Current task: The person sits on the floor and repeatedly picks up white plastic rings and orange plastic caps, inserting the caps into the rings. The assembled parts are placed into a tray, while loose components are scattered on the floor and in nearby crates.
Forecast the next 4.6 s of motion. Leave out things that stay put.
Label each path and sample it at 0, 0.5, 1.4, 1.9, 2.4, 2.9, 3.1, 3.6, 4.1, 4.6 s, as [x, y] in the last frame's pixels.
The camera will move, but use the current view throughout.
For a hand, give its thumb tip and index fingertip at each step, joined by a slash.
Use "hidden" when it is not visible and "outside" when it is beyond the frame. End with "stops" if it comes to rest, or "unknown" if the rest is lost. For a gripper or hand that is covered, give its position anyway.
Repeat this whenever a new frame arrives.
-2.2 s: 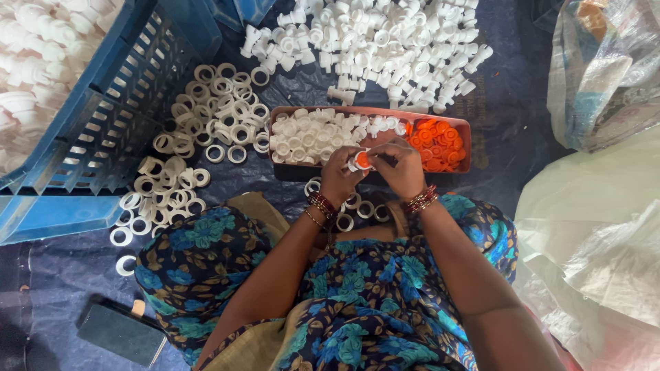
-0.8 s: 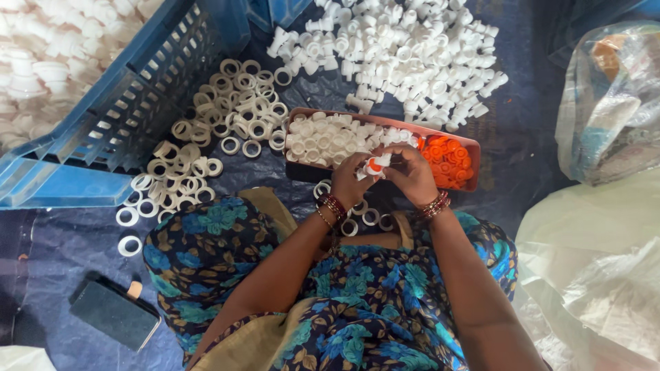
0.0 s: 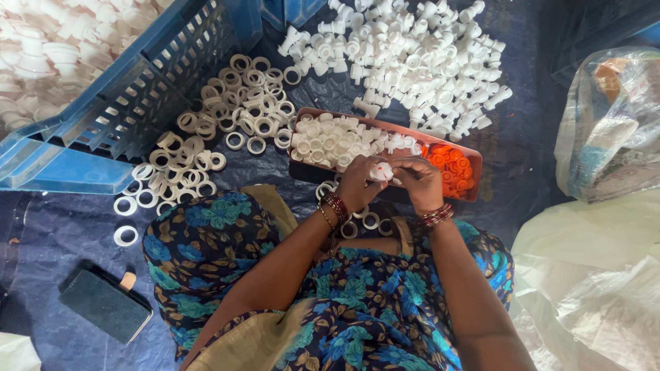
white plastic tap body: [378, 174] [379, 172] [362, 156] [375, 168] [383, 174] [383, 175] [386, 174] [383, 176] [392, 179] [390, 177]
white plastic ring: hidden hidden hidden [405, 163] [392, 173] [391, 173] [394, 173] [392, 174] hidden hidden
left hand: [383, 184]/[383, 162] [382, 182]/[386, 157] [369, 159]/[369, 149] [378, 165]/[380, 157] [388, 182]/[384, 167] [389, 183]/[388, 168] [389, 182]/[388, 167] [390, 182]/[388, 166] [391, 187]/[393, 165] [384, 183]/[383, 175]
right hand: [394, 172]/[393, 165] [393, 173]/[393, 167] [358, 209]/[366, 192] [405, 171]/[410, 165] [396, 185]/[391, 162] [394, 181]/[397, 164] [403, 180]/[403, 159] [397, 184]/[393, 163] [403, 177]/[401, 161] [404, 188]/[403, 159]

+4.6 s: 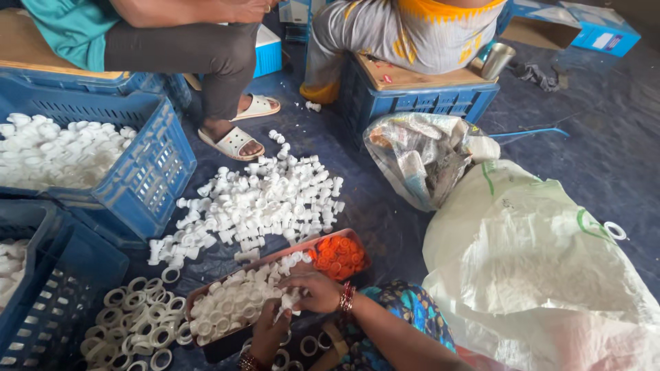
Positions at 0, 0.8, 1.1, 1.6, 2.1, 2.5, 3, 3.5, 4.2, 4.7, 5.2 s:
white plastic tap body: [287, 304] [279, 318] [277, 314] [278, 309] [293, 305] outside hidden hidden hidden hidden hidden
white plastic tap body: hidden hidden hidden hidden hidden hidden hidden [287, 292] [272, 317] [273, 307] [268, 311]
left hand: [290, 310]/[287, 304] [285, 320]/[277, 310] [282, 315]/[275, 308] [285, 310]/[275, 302] [292, 310]/[279, 291] [263, 291]/[238, 290] [258, 291]/[237, 291] [281, 293]/[257, 285] [290, 314]/[275, 306] [284, 307]/[272, 295] [286, 312]/[276, 294]
right hand: [295, 307]/[280, 286] [284, 311]/[284, 306] [283, 318]/[276, 302] [283, 304]/[280, 305] [285, 297]/[282, 294] [170, 232]/[164, 217] [181, 258]/[160, 252] [275, 274]/[275, 274] [327, 256]/[329, 249] [306, 264]/[309, 260] [280, 305]/[274, 302]

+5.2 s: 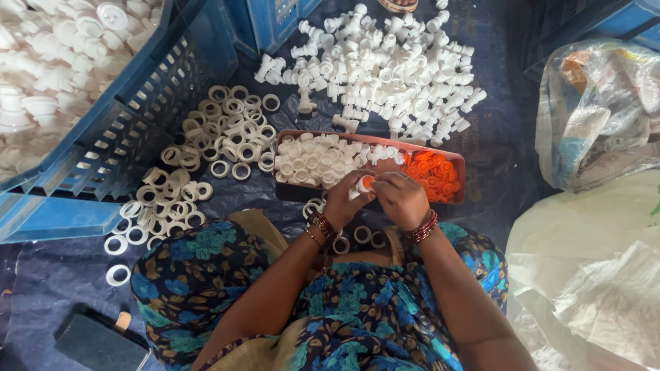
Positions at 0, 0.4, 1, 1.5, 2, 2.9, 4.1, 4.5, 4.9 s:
small white plastic insert: hidden hidden hidden hidden hidden [388, 184] [369, 185] [365, 188] [364, 176]
left hand: [375, 197]/[372, 176] [374, 195]/[369, 173] [374, 196]/[364, 176] [373, 195]/[363, 176] [372, 194]/[362, 175] [370, 193]/[359, 174] [369, 199]/[361, 179] [367, 199]/[364, 179] [366, 183]/[361, 169]
right hand: [377, 189]/[374, 183] [378, 191]/[370, 182] [383, 187]/[374, 183] [380, 189]/[371, 186] [392, 179]/[382, 174] [391, 182]/[391, 176] [380, 186]/[379, 182] [376, 190]/[375, 185] [377, 180]/[374, 178]

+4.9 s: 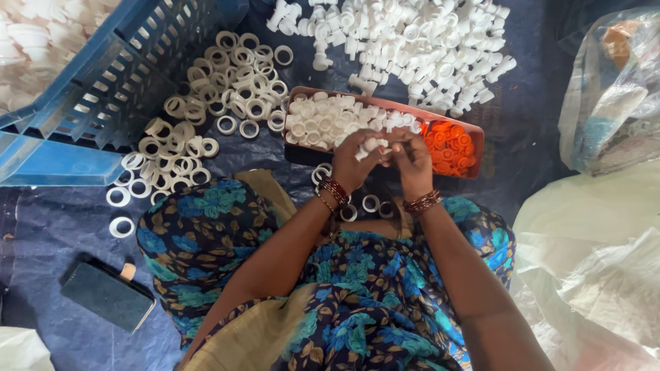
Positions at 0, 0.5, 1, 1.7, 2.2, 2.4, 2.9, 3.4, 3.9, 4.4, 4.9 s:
white plastic tap body: [369, 148] [361, 143] [374, 155] [377, 150] [373, 152] [375, 156] [377, 155] [374, 162] [370, 161] [375, 169] [367, 168]
white plastic ring: hidden [363, 177] [383, 153] [384, 148] [381, 148] [381, 155] [385, 152] hidden hidden hidden hidden
left hand: [382, 152]/[377, 136] [372, 144]/[369, 131] [381, 161]/[374, 144] [377, 158]/[372, 144] [371, 160]/[365, 147] [374, 157]/[370, 145] [374, 162]/[369, 152] [375, 167]/[372, 155] [375, 164]/[372, 151] [368, 168]/[368, 166] [367, 174]/[364, 162]
right hand: [392, 150]/[389, 147] [365, 182]/[367, 177] [390, 165]/[383, 140] [391, 163]/[383, 133] [385, 157]/[384, 135] [385, 159]/[387, 142] [383, 162]/[384, 136] [378, 160]/[385, 157] [381, 158]/[384, 152] [387, 175]/[382, 156] [373, 165]/[375, 161]

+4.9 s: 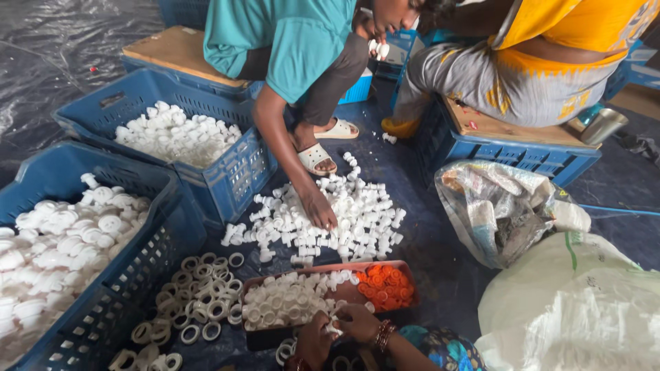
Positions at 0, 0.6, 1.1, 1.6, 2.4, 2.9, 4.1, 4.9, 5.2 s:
white plastic tap body: [332, 328] [332, 319] [328, 325] [322, 312] [319, 307] [328, 319] hidden hidden hidden
left hand: [334, 334]/[327, 323] [336, 321]/[329, 315] [333, 328]/[325, 319] [326, 318]/[316, 309] [325, 312]/[314, 304] [333, 323]/[326, 315] [311, 302]/[292, 296] stops
right hand: [336, 323]/[337, 320] [335, 324]/[328, 308] [332, 321]/[329, 315] [345, 292]/[352, 275] [342, 291]/[341, 280] [335, 324]/[327, 308] [359, 337]/[455, 314] [417, 322]/[500, 302] [423, 327]/[504, 304]

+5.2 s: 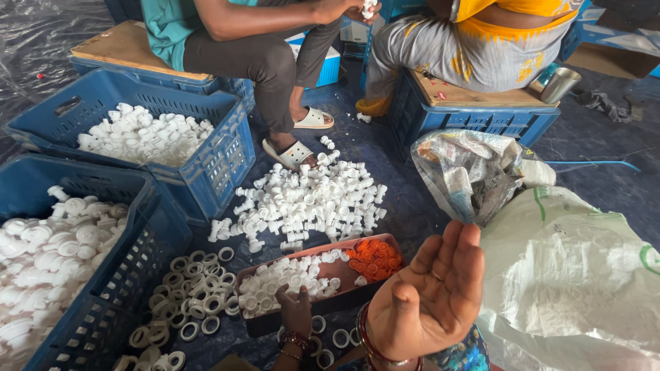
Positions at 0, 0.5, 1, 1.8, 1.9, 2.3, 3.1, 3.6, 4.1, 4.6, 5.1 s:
white plastic tap body: hidden hidden hidden hidden hidden hidden hidden hidden [325, 228] [302, 292] [305, 294]
left hand: [305, 288]/[288, 285] [306, 287]/[290, 285] [307, 289]/[291, 286] [308, 290]/[293, 287] [309, 291]/[293, 288] [310, 285]/[297, 282] [308, 285]/[285, 278] [293, 300]/[268, 294] [291, 296]/[277, 292] [306, 298]/[301, 281] [312, 301]/[301, 292]
right hand: [407, 285]/[478, 252] [317, 285]/[379, 229] [314, 280]/[372, 223] [374, 311]/[451, 262] [378, 318]/[451, 268] [414, 341]/[473, 307] [413, 301]/[420, 275] [326, 228]/[329, 217] [321, 234]/[324, 228] [321, 277]/[317, 267] [350, 261]/[356, 258]

